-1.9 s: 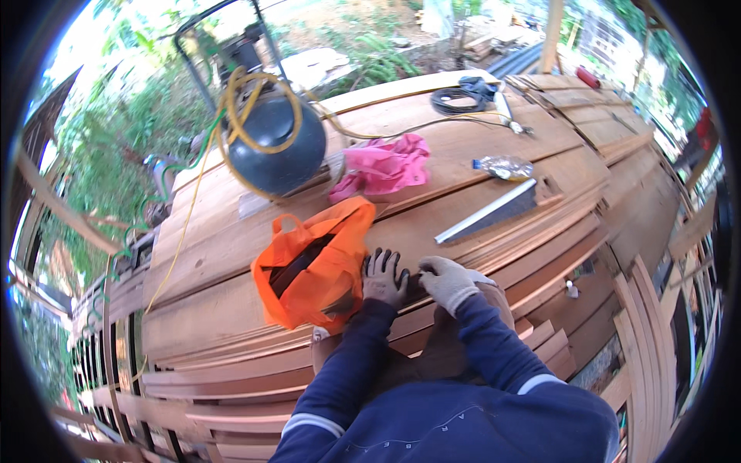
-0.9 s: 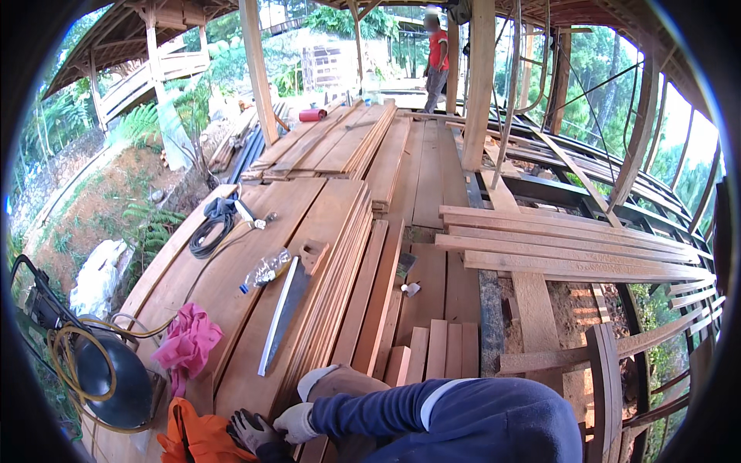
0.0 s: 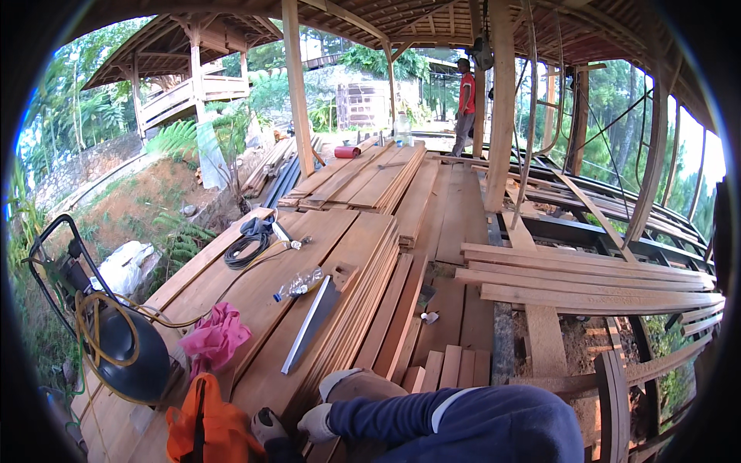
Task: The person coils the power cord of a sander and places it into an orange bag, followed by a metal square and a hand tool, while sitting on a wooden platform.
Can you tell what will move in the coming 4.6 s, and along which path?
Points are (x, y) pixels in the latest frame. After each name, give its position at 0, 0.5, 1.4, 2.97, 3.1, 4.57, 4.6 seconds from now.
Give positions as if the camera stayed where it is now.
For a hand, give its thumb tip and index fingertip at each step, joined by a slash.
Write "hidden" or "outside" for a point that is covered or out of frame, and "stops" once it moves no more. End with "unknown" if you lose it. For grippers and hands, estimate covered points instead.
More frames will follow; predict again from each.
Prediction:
orange fabric bag: (211, 426) (211, 426) (185, 447) (199, 426) (182, 410) (58, 300) (56, 295)
left hand: (269, 413)/(266, 413) (278, 439)/(272, 432) outside (186, 451)/(185, 452) (175, 451)/(173, 451) (106, 404)/(100, 392) (103, 402)/(96, 389)
right hand: (314, 438)/(306, 432) (302, 430)/(293, 426) (280, 433)/(255, 437) outside (315, 453)/(309, 460) (138, 330)/(132, 335) (138, 321)/(131, 326)

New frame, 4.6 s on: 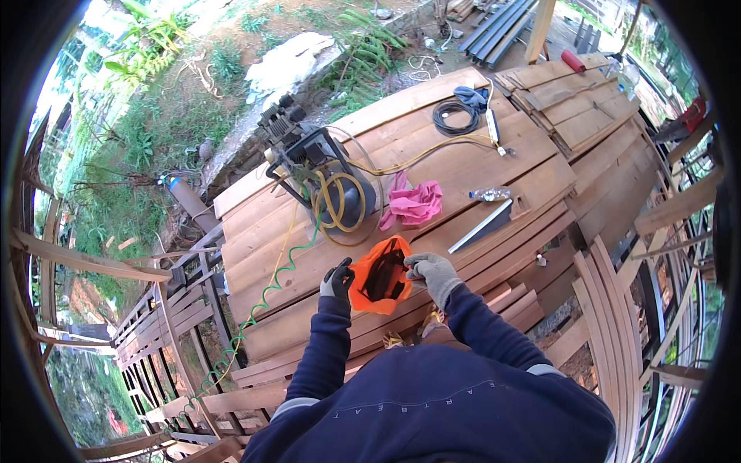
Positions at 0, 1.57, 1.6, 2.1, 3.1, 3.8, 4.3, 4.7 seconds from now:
orange fabric bag: (380, 277) (406, 245) (410, 246) (401, 249) (407, 251) (408, 252) (402, 248) (403, 248)
left hand: (347, 277)/(347, 272) (421, 270)/(420, 259) (421, 268)/(422, 259) (431, 267)/(429, 247) (422, 255)/(425, 256) (413, 269)/(407, 255) (414, 262)/(412, 258) (407, 267)/(407, 264)
right hand: (418, 266)/(408, 262) (413, 260)/(412, 263) (416, 259)/(414, 262) (419, 272)/(418, 269) (428, 259)/(430, 261) (417, 265)/(409, 260) (412, 247)/(411, 251) (426, 241)/(420, 248)

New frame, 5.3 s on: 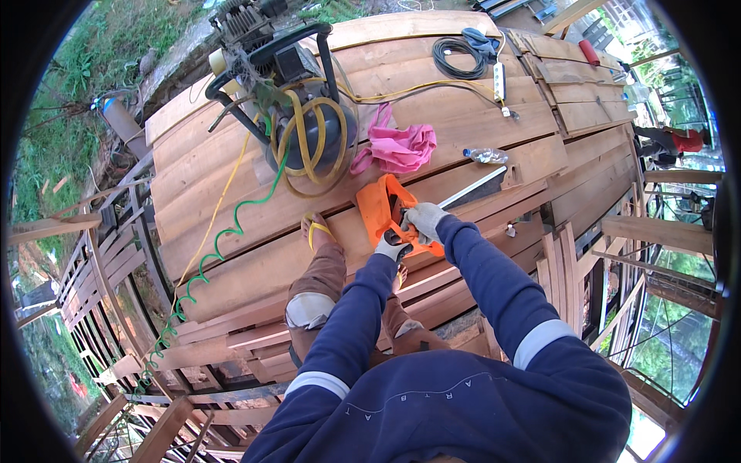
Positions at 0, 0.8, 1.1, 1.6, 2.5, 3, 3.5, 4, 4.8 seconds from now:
orange fabric bag: (388, 208) (393, 225) (398, 220) (402, 208) (398, 217) (395, 223) (406, 220) (409, 214) (399, 212)
left hand: (409, 242)/(403, 232) (354, 276)/(351, 283) (376, 254)/(372, 254) (388, 230)/(391, 220) (391, 246)/(383, 245) (378, 256)/(371, 260) (389, 252)/(385, 252) (406, 249)/(412, 233) (396, 236)/(394, 232)
right hand: (410, 217)/(407, 228) (438, 196)/(435, 199) (448, 218)/(438, 206) (415, 233)/(406, 225) (452, 210)/(444, 210) (443, 187)/(437, 193) (444, 221)/(441, 229) (421, 246)/(420, 235) (413, 237)/(406, 225)

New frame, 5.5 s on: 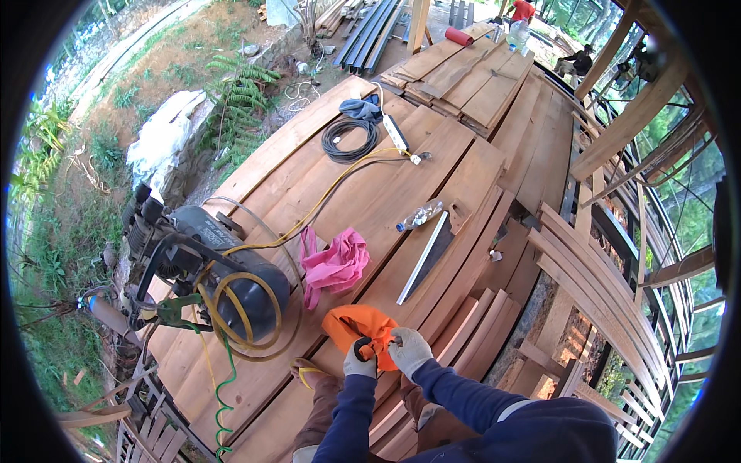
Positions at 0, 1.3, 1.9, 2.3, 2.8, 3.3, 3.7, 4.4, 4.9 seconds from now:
orange fabric bag: (360, 331) (367, 330) (366, 336) (365, 327) (361, 329) (380, 338) (484, 361) (498, 437) (473, 453)
left hand: (372, 353)/(366, 340) (375, 361)/(370, 350) (344, 351)/(338, 352) (349, 360)/(347, 350) (366, 391)/(369, 382) (336, 394)/(336, 390) (262, 453)/(257, 445) (275, 386)/(276, 382) (317, 340)/(322, 344)
right hand: (391, 345)/(390, 339) (389, 359)/(378, 355) (408, 340)/(408, 338) (362, 355)/(360, 335) (375, 362)/(366, 351) (400, 370)/(395, 359) (487, 394)/(488, 386) outside outside

